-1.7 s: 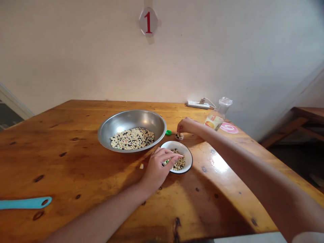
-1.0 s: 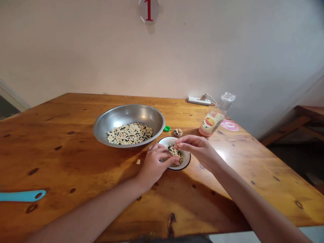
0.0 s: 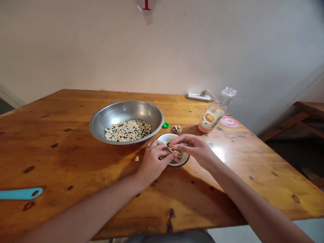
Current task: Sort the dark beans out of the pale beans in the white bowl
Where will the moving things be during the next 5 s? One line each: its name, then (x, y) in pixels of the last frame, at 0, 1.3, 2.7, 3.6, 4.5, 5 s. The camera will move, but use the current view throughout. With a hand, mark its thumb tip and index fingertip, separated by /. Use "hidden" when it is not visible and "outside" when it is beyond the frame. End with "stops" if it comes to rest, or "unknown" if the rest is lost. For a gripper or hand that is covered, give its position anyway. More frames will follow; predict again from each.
left hand: (175, 153)/(180, 157) (176, 153)/(179, 158) (177, 152)/(181, 153) (172, 151)/(178, 156) (169, 153)/(174, 162) (170, 152)/(175, 162)
right hand: (174, 147)/(172, 145) (174, 147)/(171, 147) (179, 131)/(177, 131) (175, 141)/(174, 142) (176, 143)/(174, 146) (177, 143)/(174, 146)

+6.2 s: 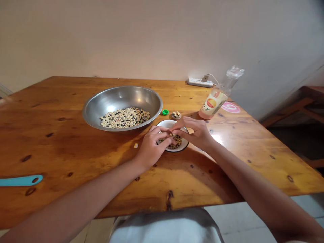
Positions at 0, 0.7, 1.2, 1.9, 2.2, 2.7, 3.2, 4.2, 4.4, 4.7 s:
left hand: (170, 138)/(177, 143) (172, 136)/(173, 137) (172, 136)/(174, 137) unknown
right hand: (174, 132)/(172, 132) (178, 126)/(176, 127) (182, 116)/(180, 114) (180, 116)/(178, 115) (176, 116)/(175, 113) (176, 116)/(175, 115) (178, 114)/(178, 115) (178, 125)/(177, 120) (177, 125)/(177, 121) (177, 126)/(176, 123)

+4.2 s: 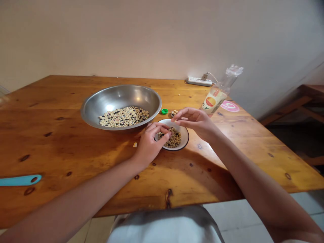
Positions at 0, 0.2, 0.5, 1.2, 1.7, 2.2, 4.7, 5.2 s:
right hand: (177, 123)/(176, 118) (176, 124)/(176, 119) (176, 125)/(175, 122) (177, 131)/(171, 118) (214, 128)/(207, 126) (219, 146)/(211, 135) unknown

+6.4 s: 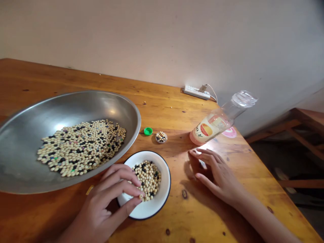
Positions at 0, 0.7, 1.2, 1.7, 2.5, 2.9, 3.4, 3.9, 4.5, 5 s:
clear plastic bottle with yellow label: (218, 122) (218, 122) (218, 122) (223, 121) (234, 128) stops
right hand: (197, 174)/(193, 156) (226, 173)/(223, 173) (232, 162)/(231, 160) (205, 133)/(214, 125) (213, 140)/(226, 128) (198, 146)/(195, 135) (186, 148)/(185, 140) (188, 147)/(186, 140) (221, 143)/(222, 145) (218, 142)/(217, 144)

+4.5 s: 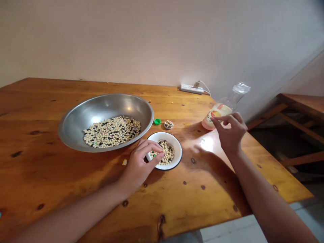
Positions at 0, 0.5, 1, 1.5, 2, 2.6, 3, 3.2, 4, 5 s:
right hand: (214, 117)/(215, 119) (212, 116)/(212, 119) (165, 150)/(168, 151) (163, 143)/(163, 142) (165, 141)/(164, 140) (165, 143)/(165, 142) (167, 143)/(168, 141) (170, 141)/(171, 140) (168, 145)/(169, 142) (166, 145)/(165, 144)

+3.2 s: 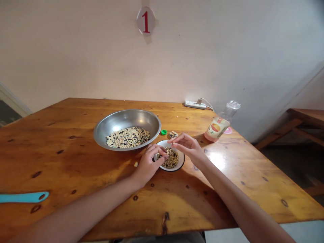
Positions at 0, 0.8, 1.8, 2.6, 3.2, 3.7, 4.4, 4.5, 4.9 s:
right hand: (173, 145)/(175, 144) (172, 148)/(174, 147) (170, 148)/(170, 148) (174, 131)/(173, 131) (175, 128)/(173, 128) (171, 144)/(170, 142) (172, 146)/(169, 145) stops

